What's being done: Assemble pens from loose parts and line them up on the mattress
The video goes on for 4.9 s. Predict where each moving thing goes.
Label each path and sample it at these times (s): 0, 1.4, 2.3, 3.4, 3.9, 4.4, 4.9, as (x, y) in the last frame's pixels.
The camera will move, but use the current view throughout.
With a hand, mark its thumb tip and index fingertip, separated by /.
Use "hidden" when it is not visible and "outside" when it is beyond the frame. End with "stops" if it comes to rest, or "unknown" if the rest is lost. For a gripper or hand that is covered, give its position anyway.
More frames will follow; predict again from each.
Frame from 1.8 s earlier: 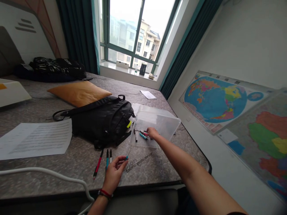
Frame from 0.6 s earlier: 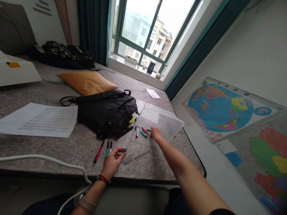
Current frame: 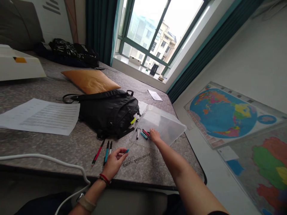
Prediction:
blue pen barrel: (125, 152) (128, 157) (127, 159) (132, 163) stops
black pen grip section: hidden (143, 149) (143, 153) (149, 156) (151, 152) (156, 149) (149, 150)
left hand: (128, 153)/(127, 151) (130, 160)/(132, 157) (130, 160)/(132, 158) (134, 165)/(136, 161) stops
right hand: (151, 133)/(150, 133) (148, 148)/(143, 148) (147, 153)/(144, 153) (152, 157)/(150, 156) (154, 154)/(153, 151) (157, 154)/(157, 151) (149, 153)/(149, 148)

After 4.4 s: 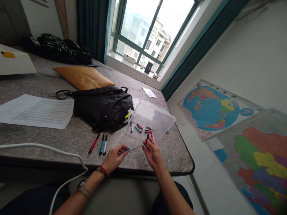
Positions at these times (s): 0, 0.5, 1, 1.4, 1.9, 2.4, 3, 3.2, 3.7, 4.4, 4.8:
black pen grip section: (148, 137) (141, 138) (137, 140) (132, 144) (133, 143) (133, 145) stops
right hand: (148, 141)/(148, 139) (141, 140)/(141, 137) (137, 142)/(137, 138) (132, 146)/(131, 143) (131, 146)/(132, 142) (135, 145)/(133, 139) (135, 145)/(134, 142) stops

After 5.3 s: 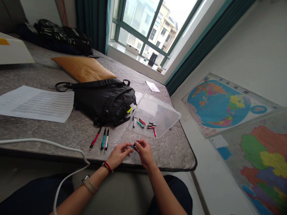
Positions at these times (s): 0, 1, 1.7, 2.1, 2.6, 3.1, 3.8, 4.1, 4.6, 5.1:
blue pen barrel: (132, 147) (125, 146) (122, 146) (125, 148) (129, 157) (130, 155) stops
black pen grip section: (136, 145) (128, 138) (125, 136) (132, 144) (136, 156) (136, 153) stops
left hand: (133, 149)/(133, 147) (128, 141)/(129, 143) (124, 139)/(125, 141) (129, 148)/(129, 147) (132, 159)/(132, 156) (135, 157)/(132, 154) stops
right hand: (137, 143)/(138, 142) (154, 135)/(154, 134) (155, 142)/(157, 141) (151, 153)/(151, 153) (151, 153)/(149, 152) (146, 152)/(144, 151) (144, 154)/(142, 153) (143, 153)/(142, 152) (143, 154)/(141, 153) (142, 154)/(140, 154)

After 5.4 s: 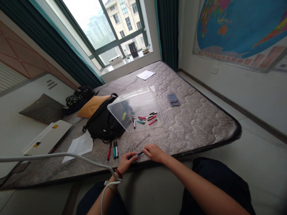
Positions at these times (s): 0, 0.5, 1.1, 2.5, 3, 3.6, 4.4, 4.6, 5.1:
blue pen barrel: (134, 156) (135, 156) (135, 157) hidden hidden (105, 176) (107, 153) (107, 154) (110, 154)
black pen grip section: (140, 153) (141, 154) (140, 155) hidden hidden (106, 190) hidden hidden hidden

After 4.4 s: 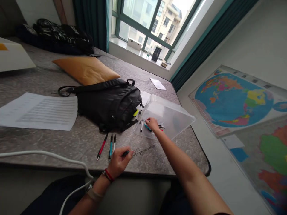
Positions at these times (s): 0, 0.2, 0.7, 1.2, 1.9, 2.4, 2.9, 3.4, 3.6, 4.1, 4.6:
blue pen barrel: (125, 154) (124, 155) (125, 156) (120, 146) (129, 156) (133, 158) (132, 158) (136, 161) (137, 162) (138, 164) (139, 165)
left hand: (133, 152)/(127, 160) (131, 152)/(126, 161) (133, 153)/(128, 161) (125, 142)/(124, 150) (136, 155)/(138, 150) (135, 158)/(140, 154) (133, 158)/(137, 158) (138, 162)/(139, 161) (139, 162)/(139, 162) (143, 167)/(144, 163) (143, 165)/(146, 163)
right hand: (146, 121)/(146, 121) (144, 122)/(145, 123) (144, 121)/(145, 122) (143, 125)/(144, 129) (139, 152)/(138, 156) (141, 155)/(142, 155) (137, 158)/(137, 156) (141, 164)/(141, 164) (141, 160)/(142, 165) (143, 162)/(144, 164) (146, 165)/(147, 166)

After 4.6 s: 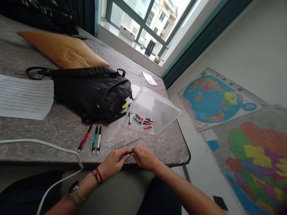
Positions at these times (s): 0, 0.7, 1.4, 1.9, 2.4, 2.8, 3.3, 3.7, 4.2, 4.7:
blue pen barrel: (125, 155) (130, 156) (130, 155) (131, 156) (111, 150) (118, 153) (112, 147) (108, 142) (103, 136) (103, 136)
left hand: (129, 155)/(133, 153) (131, 158)/(133, 161) (130, 158)/(133, 159) (131, 157)/(132, 157) (112, 140)/(110, 150) (128, 154)/(129, 154) (120, 147)/(116, 150) (123, 140)/(123, 142) (115, 163)/(127, 138) (123, 150)/(130, 137)
right hand: (133, 155)/(133, 156) (132, 153)/(135, 158) (132, 152)/(134, 160) (133, 150)/(132, 159) (156, 144)/(158, 141) stops

